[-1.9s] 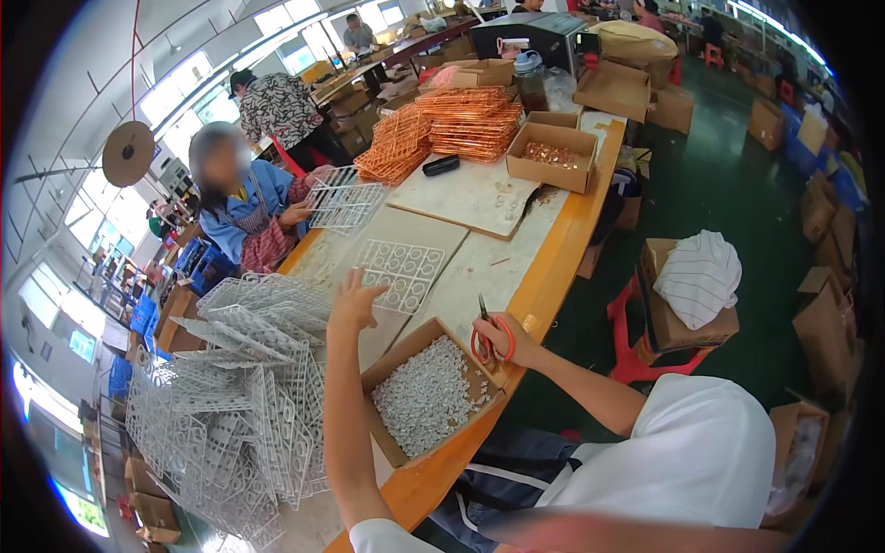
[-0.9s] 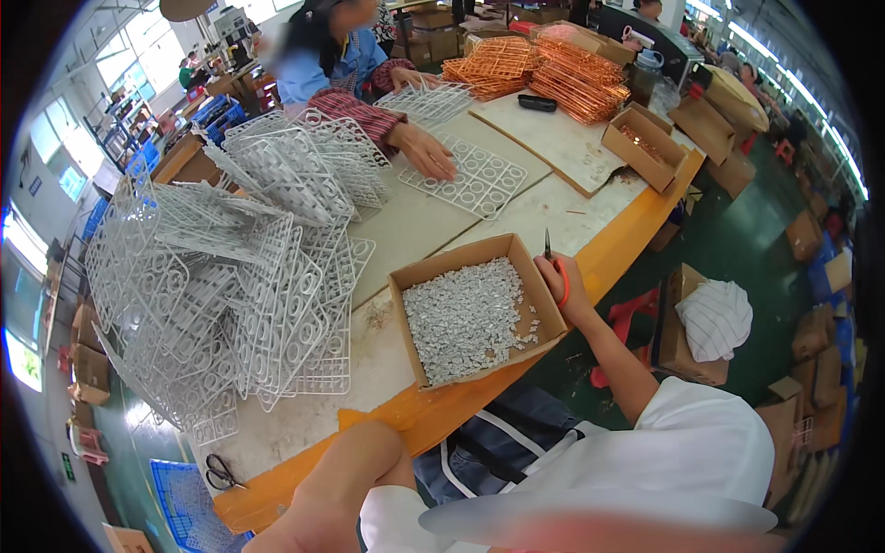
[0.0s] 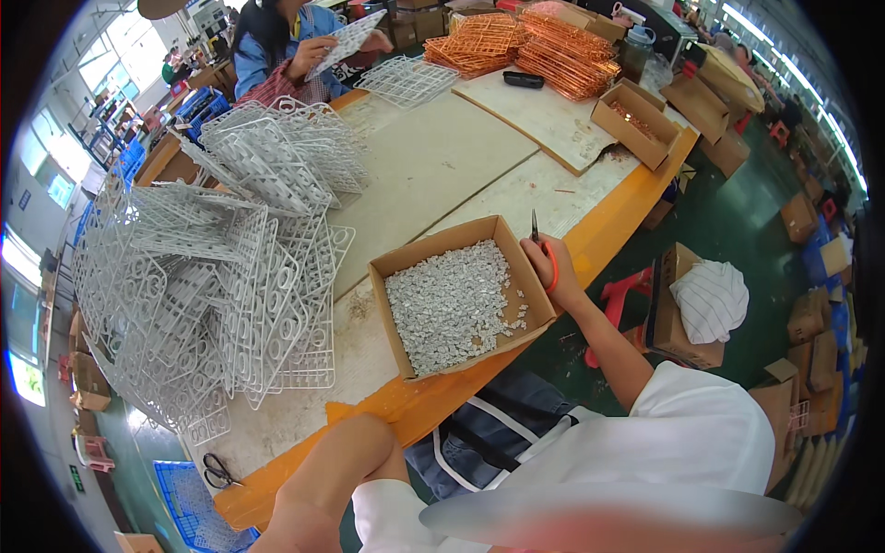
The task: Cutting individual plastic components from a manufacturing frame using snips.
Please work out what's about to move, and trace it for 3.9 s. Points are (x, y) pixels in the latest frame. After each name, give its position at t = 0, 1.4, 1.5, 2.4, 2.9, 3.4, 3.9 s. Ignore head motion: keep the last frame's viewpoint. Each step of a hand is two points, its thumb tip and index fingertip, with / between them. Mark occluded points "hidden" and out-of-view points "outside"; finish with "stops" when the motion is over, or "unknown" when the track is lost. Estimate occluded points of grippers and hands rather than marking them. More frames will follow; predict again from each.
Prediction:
white plastic frame with rings: hidden hidden hidden hidden (130, 253) (133, 243) (44, 177)
orange-handled snips: (542, 254) (547, 256) (546, 255) (547, 251) (545, 247) (539, 249) (560, 246)
right hand: (525, 240)/(528, 257) (527, 241)/(530, 253) (526, 241)/(529, 254) (529, 239)/(532, 254) (527, 234)/(533, 250) (525, 234)/(530, 250) (556, 227)/(547, 235)

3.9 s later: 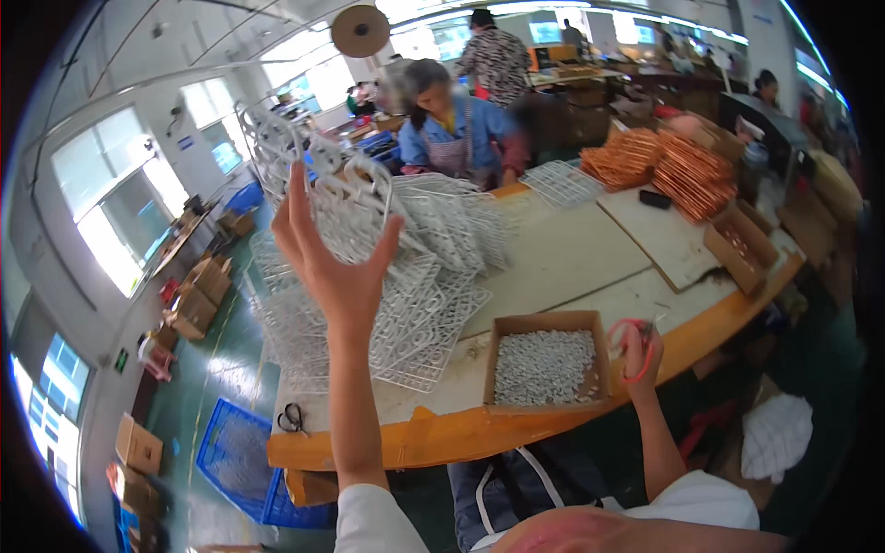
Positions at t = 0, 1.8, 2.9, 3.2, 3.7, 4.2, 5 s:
white plastic frame with rings: (321, 187) (493, 295) (482, 298) stops
orange-handled snips: (633, 346) (594, 364) (563, 389) (552, 384) (550, 373) (543, 375) (530, 377)
left hand: (401, 219)/(311, 165) (436, 229)/(476, 213) (396, 240)/(426, 194) (383, 242)/(413, 191) (380, 240)/(416, 193) (382, 244)/(419, 194) (384, 242)/(423, 193)
right hand: (633, 329)/(626, 335) (582, 349)/(575, 346) (550, 378)/(559, 410) (558, 356)/(551, 396) (550, 345)/(554, 385) (540, 346)/(545, 387) (523, 351)/(533, 388)

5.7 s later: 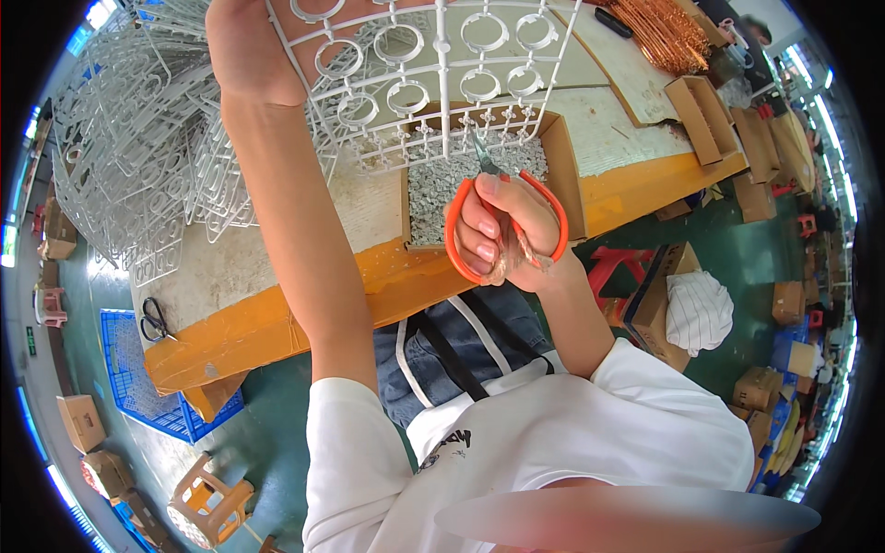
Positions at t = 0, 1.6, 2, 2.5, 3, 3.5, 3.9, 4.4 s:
white plastic frame with rings: (442, 41) (495, 42) (500, 45) (498, 38) (501, 42) (501, 42) (504, 44) (509, 41)
orange-handled snips: (501, 207) (480, 204) (482, 208) (479, 216) (467, 213) (463, 224) stops
right hand: (486, 168)/(501, 234) (452, 172)/(483, 228) (454, 178)/(490, 228) (452, 190)/(480, 241) (441, 187)/(466, 243) (451, 176)/(470, 252) (448, 167)/(466, 247) (449, 183)/(476, 249)

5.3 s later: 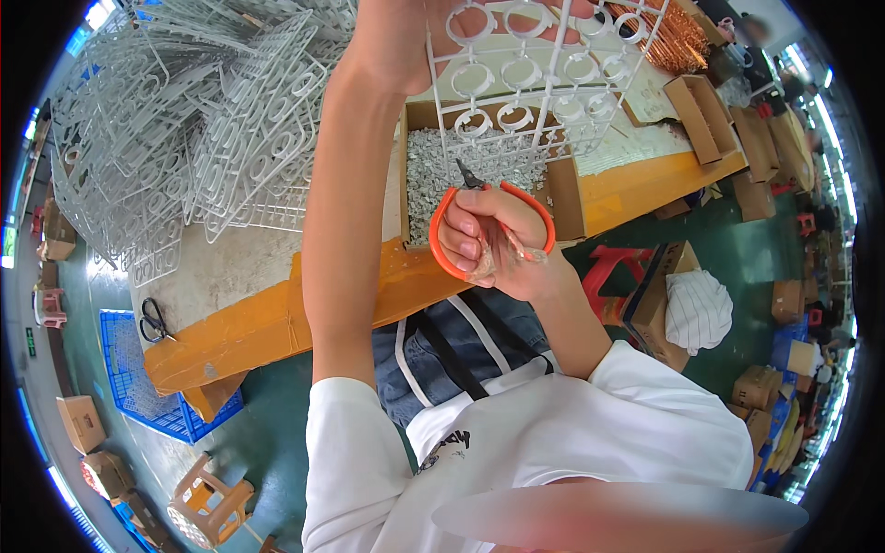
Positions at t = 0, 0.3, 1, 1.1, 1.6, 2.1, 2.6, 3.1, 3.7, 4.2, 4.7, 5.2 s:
white plastic frame with rings: (557, 48) (548, 45) (508, 33) (476, 18) (522, 8) (539, 42) (525, 41) (523, 47) (478, 33) (457, 34) (470, 43) (449, 50)
orange-handled snips: (487, 217) (489, 219) (485, 211) (490, 223) (490, 204) (483, 213) (492, 219) (495, 212) (538, 219) (514, 214) (515, 208) (511, 214)
right hand: (471, 181)/(487, 234) (466, 197)/(486, 240) (478, 186)/(484, 245) (484, 192)/(493, 250) (477, 172)/(487, 227) (467, 185)/(476, 235) (473, 194)/(490, 243) (479, 177)/(491, 228) (536, 191)/(531, 240) (511, 175)/(517, 232) (501, 178)/(517, 224) (507, 175)/(513, 224)

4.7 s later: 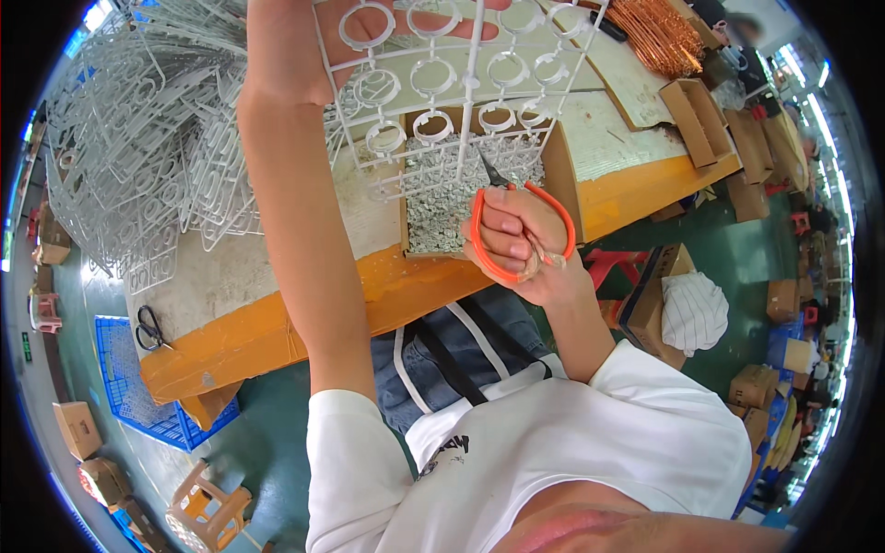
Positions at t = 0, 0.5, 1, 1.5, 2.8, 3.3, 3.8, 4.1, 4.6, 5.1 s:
white plastic frame with rings: (473, 53) (451, 60) (436, 59) (454, 53) (416, 56) hidden hidden hidden hidden (420, 66)
orange-handled snips: (514, 217) (510, 223) (516, 219) (533, 214) (532, 223) (520, 233) (520, 233) (518, 228) (516, 229) (512, 220)
right hand: (500, 187)/(516, 233) (506, 184)/(513, 233) (514, 182)/(516, 234) (515, 189)/(528, 233) (521, 191)/(533, 238) (502, 210)/(505, 259) (510, 200)/(513, 255) (504, 191)/(519, 244) (505, 188)/(515, 249) (498, 187)/(516, 235)

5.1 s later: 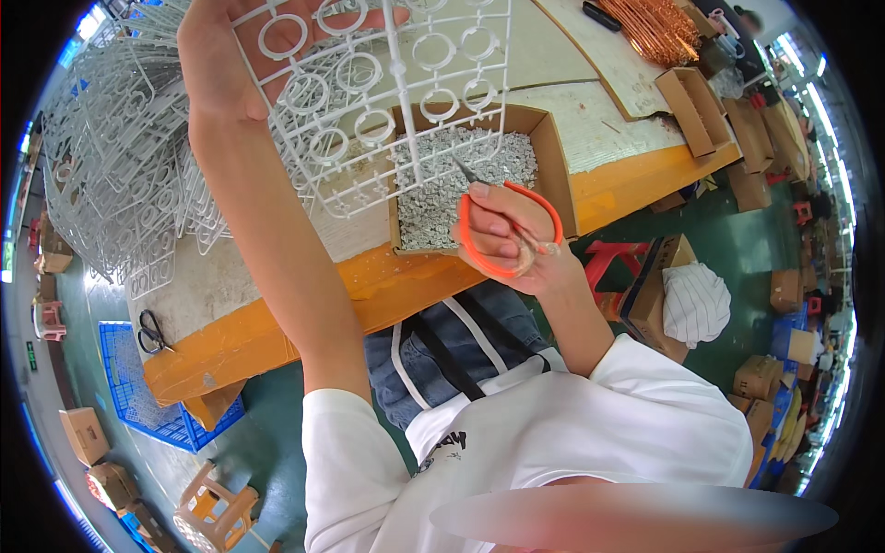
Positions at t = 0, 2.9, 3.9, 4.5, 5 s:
white plastic frame with rings: (397, 64) (441, 49) (479, 49) stops
orange-handled snips: (501, 216) (459, 243) (460, 241) (478, 240) (470, 236)
right hand: (485, 182)/(506, 231) (428, 206)/(465, 265) (440, 202)/(453, 264) (469, 200)/(468, 261) (455, 205)/(460, 258)

